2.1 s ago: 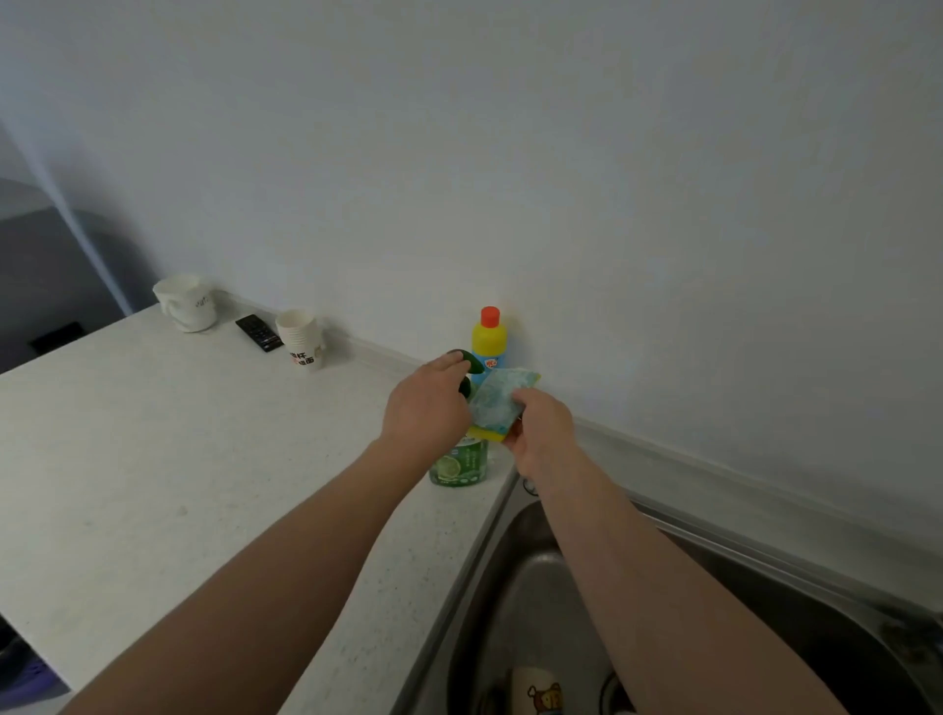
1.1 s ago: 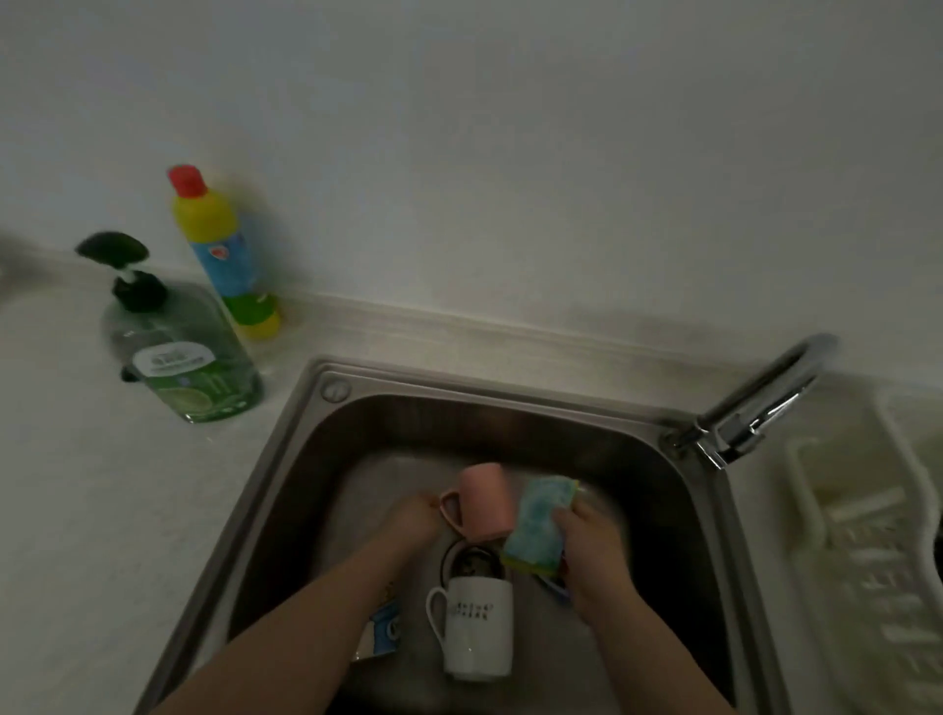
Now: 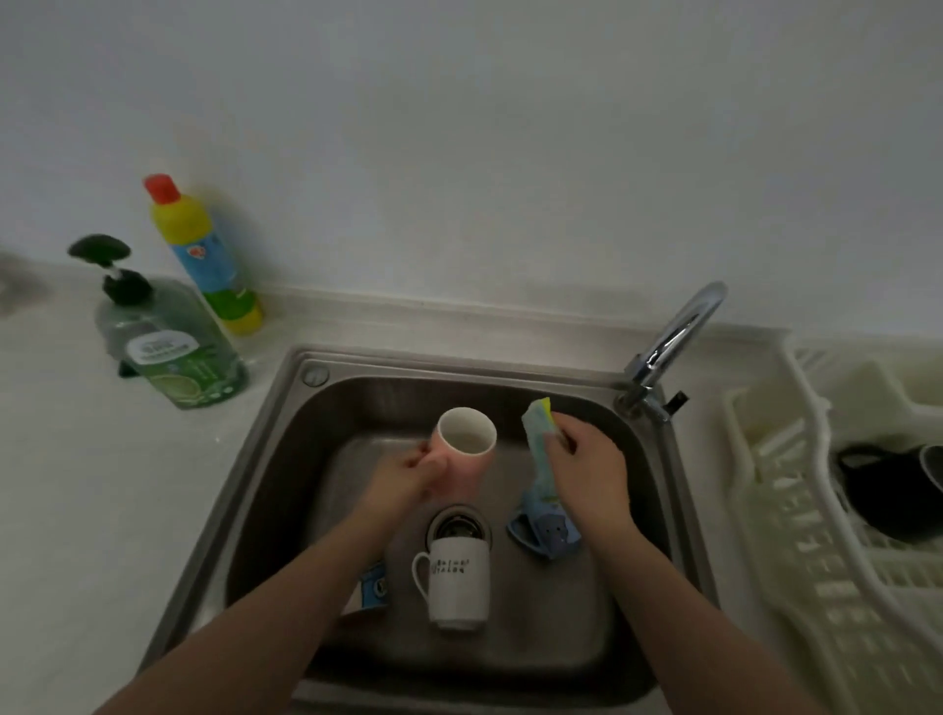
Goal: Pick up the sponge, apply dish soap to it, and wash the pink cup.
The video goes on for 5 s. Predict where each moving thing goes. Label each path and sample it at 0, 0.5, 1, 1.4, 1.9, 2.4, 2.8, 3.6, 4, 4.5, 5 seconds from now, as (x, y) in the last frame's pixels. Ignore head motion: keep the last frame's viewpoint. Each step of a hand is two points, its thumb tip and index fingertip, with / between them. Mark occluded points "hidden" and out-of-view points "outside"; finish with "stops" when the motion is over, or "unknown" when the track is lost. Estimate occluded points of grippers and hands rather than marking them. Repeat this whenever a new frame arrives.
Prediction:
yellow and green sponge: (541, 439) (536, 433) (492, 489) (490, 506) (567, 501) (581, 493) (525, 505) (582, 501) (508, 521) (521, 533) (515, 536)
pink cup: (461, 451) (466, 461) (480, 475) (476, 485) (485, 493) (498, 505) (508, 472) (500, 507) (498, 499) (504, 491) (503, 518)
left hand: (442, 458)/(449, 457) (444, 448)/(447, 421) (459, 479)/(461, 445) (449, 474)/(446, 438) (464, 481)/(466, 460) (482, 496)/(487, 468) (486, 482)/(479, 439) (478, 499)/(478, 463) (469, 509)/(468, 466) (482, 503)/(481, 457) (480, 520)/(484, 483)
right hand: (547, 429)/(539, 415) (557, 512)/(507, 476) (465, 515)/(449, 489) (493, 526)/(478, 479) (523, 547)/(495, 482) (565, 557)/(518, 494) (519, 493)/(525, 448) (551, 557)/(518, 499) (498, 543)/(477, 519) (509, 515)/(506, 487) (510, 543)/(489, 535)

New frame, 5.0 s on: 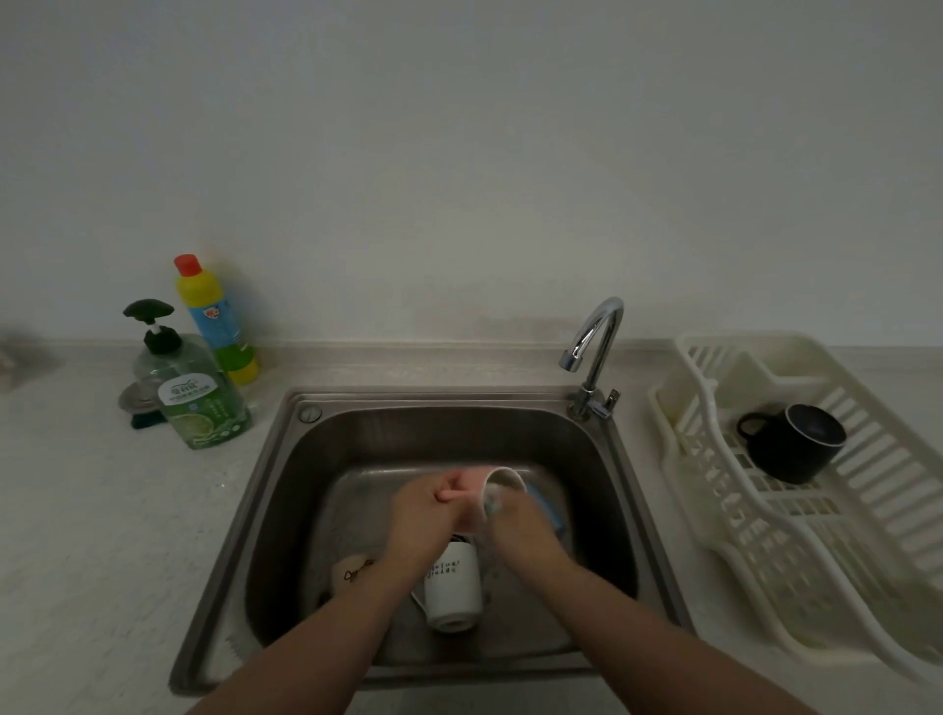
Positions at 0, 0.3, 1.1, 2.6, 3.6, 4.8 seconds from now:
yellow and green sponge: (494, 501) (533, 490) (473, 496) (482, 509) (479, 524) (486, 535)
pink cup: (483, 494) (469, 497) (455, 492) (464, 504) (462, 505) (470, 516)
left hand: (465, 497)/(465, 469) (454, 488)/(463, 471) (429, 488)/(440, 475) (445, 506)/(450, 486) (450, 516)/(456, 485) (459, 530)/(467, 503)
right hand: (490, 507)/(473, 504) (507, 527)/(479, 492) (467, 521)/(454, 511) (485, 550)/(461, 513) (468, 511)/(463, 494) (479, 518)/(473, 515)

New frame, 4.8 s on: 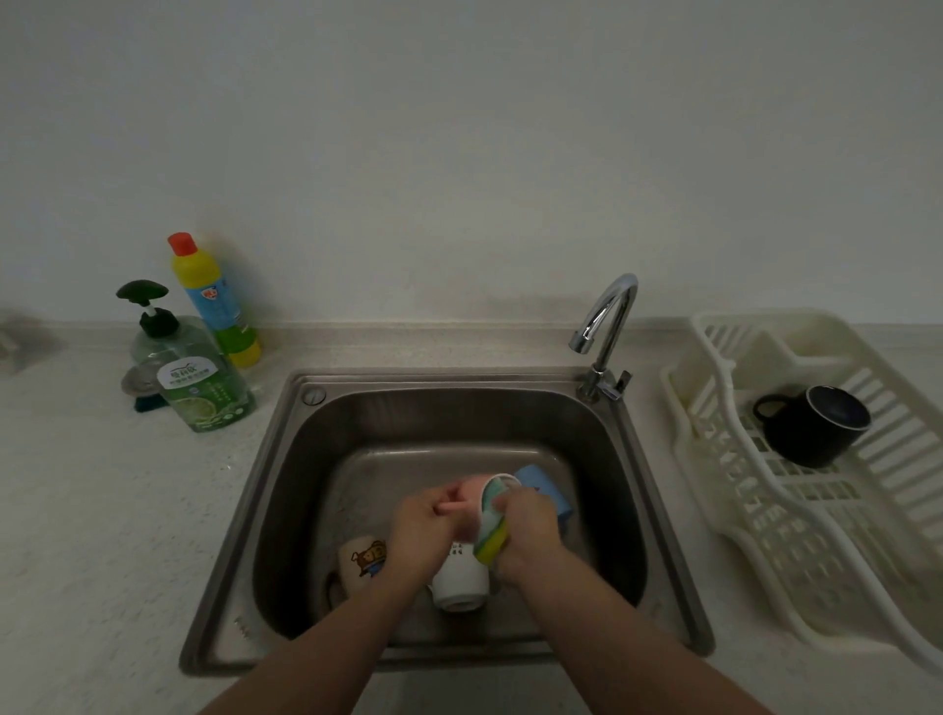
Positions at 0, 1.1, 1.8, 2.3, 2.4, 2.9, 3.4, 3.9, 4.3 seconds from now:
yellow and green sponge: (492, 520) (487, 505) (481, 524) (489, 501) (493, 496) (480, 466) (502, 471) (493, 499) (509, 457)
pink cup: (476, 501) (473, 498) (468, 503) (465, 515) (462, 524) (480, 513) (476, 495) (469, 487) (479, 486)
left hand: (465, 515)/(473, 488) (455, 499)/(467, 478) (452, 509)/(463, 485) (455, 502)/(449, 502) (450, 499)/(439, 518) (458, 468)/(462, 505) (443, 462)/(449, 489) (428, 463)/(441, 484) (431, 458)/(448, 476)
right hand: (485, 504)/(479, 500) (481, 509)/(479, 501) (474, 503)/(460, 494) (510, 542)/(478, 505) (514, 517)/(492, 480) (499, 557)/(481, 488) (518, 516)/(496, 474) (520, 525)/(490, 492) (529, 483)/(502, 454)

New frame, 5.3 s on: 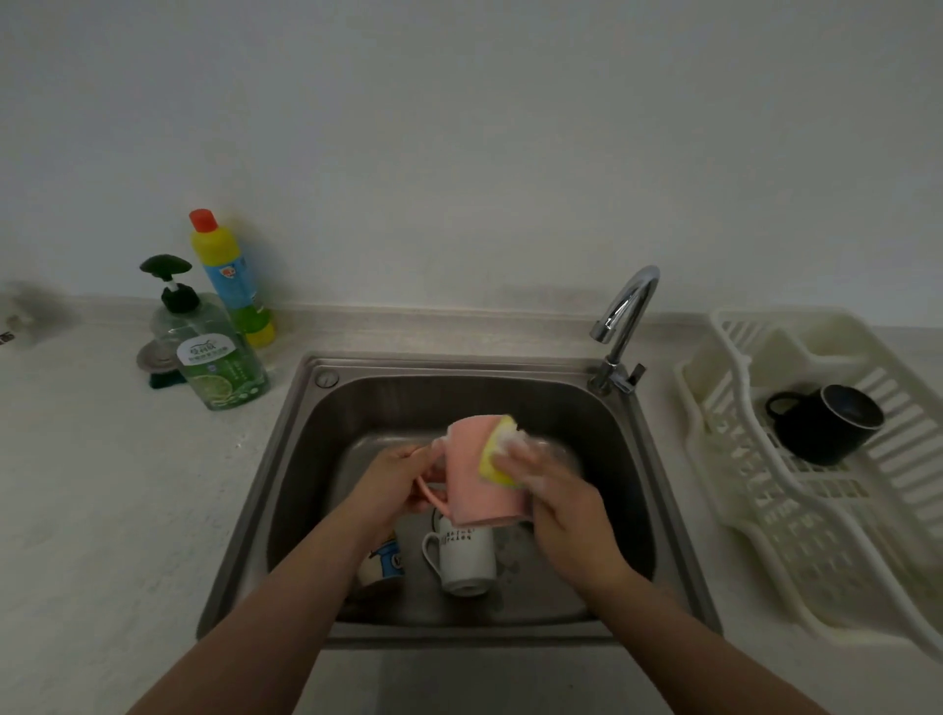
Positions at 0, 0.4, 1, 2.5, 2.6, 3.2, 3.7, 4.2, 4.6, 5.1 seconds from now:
yellow and green sponge: (500, 453) (502, 495) (520, 471) (530, 472) (531, 428) (550, 425) (532, 483) (539, 459) (528, 498) (514, 499)
pink cup: (482, 472) (480, 462) (490, 460) (485, 456) (503, 466) (511, 460) (509, 477) (502, 452) (504, 471) (515, 458)
left hand: (439, 444)/(449, 468) (438, 436)/(446, 463) (455, 429)/(453, 455) (445, 425)/(449, 455) (457, 430)/(463, 457) (468, 425)/(471, 452) (482, 434)/(473, 459) (460, 427)/(466, 455) (470, 434)/(468, 459) (478, 439)/(474, 464)
right hand: (526, 490)/(501, 452) (526, 514)/(496, 489) (545, 504)/(517, 466) (561, 502)/(527, 463) (551, 463)/(529, 419) (573, 460)/(553, 410) (556, 517)/(526, 480) (567, 494)/(539, 449) (558, 523)/(522, 490) (530, 530)/(495, 505)

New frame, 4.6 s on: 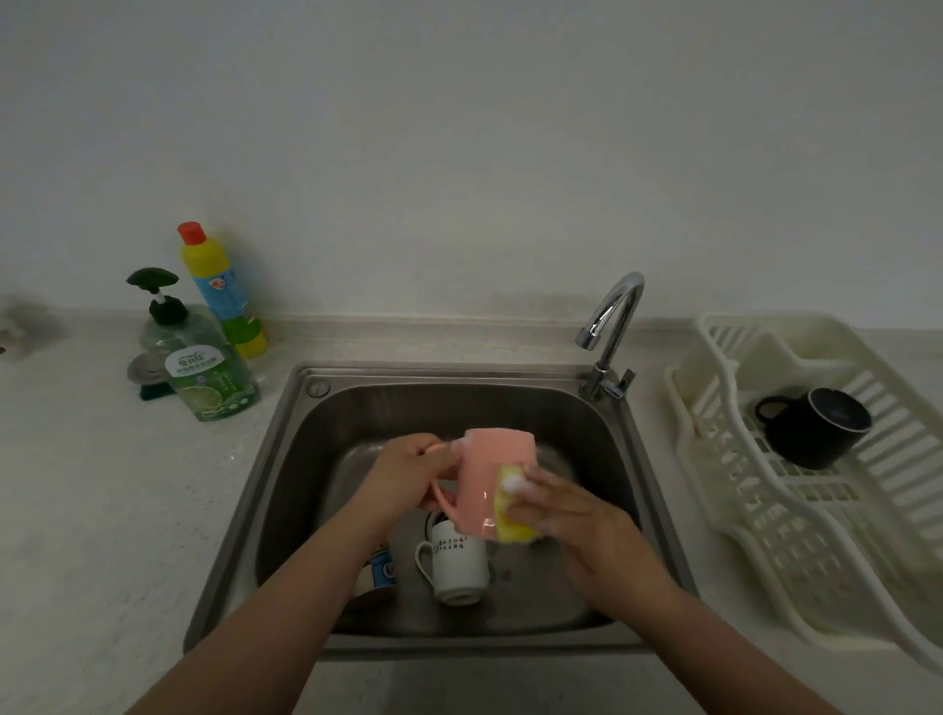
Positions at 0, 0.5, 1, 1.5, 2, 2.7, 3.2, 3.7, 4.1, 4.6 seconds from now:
yellow and green sponge: (514, 504) (500, 506) (530, 438) (535, 482) (510, 473) (515, 498) (514, 495) (501, 449) (517, 511) (511, 469)
pink cup: (492, 478) (504, 465) (499, 471) (499, 485) (488, 461) (490, 503) (478, 464) (497, 472) (498, 478) (479, 454)
left hand: (457, 441)/(455, 466) (466, 446)/(462, 471) (450, 442)/(459, 468) (481, 438)/(465, 464) (448, 434)/(458, 459) (467, 461)/(457, 485) (438, 437)/(448, 464) (462, 432)/(463, 459) (470, 445)/(464, 467) (441, 431)/(448, 462)
right hand: (544, 530)/(508, 497) (517, 537)/(481, 512) (546, 467)/(522, 427) (556, 517)/(529, 475) (543, 500)/(512, 465) (529, 530)/(504, 506) (544, 514)/(503, 484) (530, 478)/(495, 448) (542, 528)/(505, 509) (539, 486)/(509, 461)

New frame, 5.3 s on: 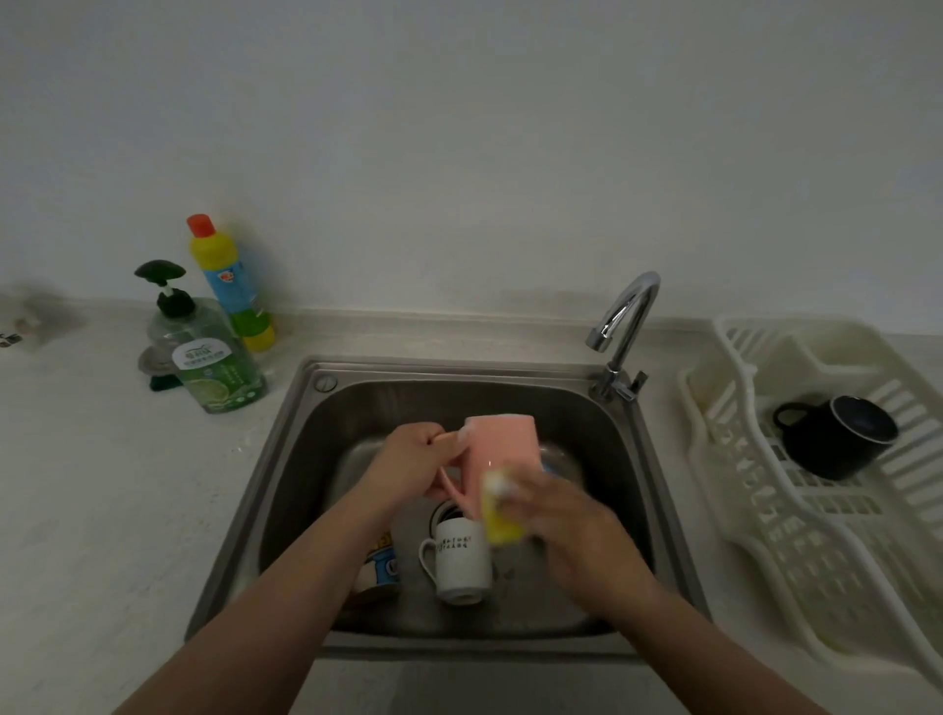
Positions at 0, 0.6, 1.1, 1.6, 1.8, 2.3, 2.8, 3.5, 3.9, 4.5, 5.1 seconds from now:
yellow and green sponge: (502, 506) (528, 470) (510, 496) (521, 422) (527, 444) (521, 505) (497, 462) (530, 497) (517, 444) (538, 438) (509, 447)
pink cup: (498, 460) (487, 458) (508, 456) (495, 454) (501, 473) (491, 456) (501, 475) (476, 452) (503, 482) (498, 473) (503, 495)
left hand: (467, 428)/(456, 456) (446, 426)/(448, 457) (478, 434)/(466, 459) (453, 428)/(470, 454) (459, 431)/(458, 462) (447, 427)/(451, 457) (467, 432)/(463, 460) (433, 429)/(457, 450) (465, 434)/(463, 462) (453, 436)/(468, 463) (475, 441)/(470, 466)
right hand: (525, 528)/(492, 497) (556, 492)/(520, 456) (530, 526)/(493, 505) (545, 460)/(514, 418) (544, 485)/(519, 444) (544, 524)/(510, 495) (506, 507)/(482, 460) (560, 520)/(521, 482) (530, 490)/(509, 447) (556, 475)/(523, 432) (529, 500)/(502, 449)

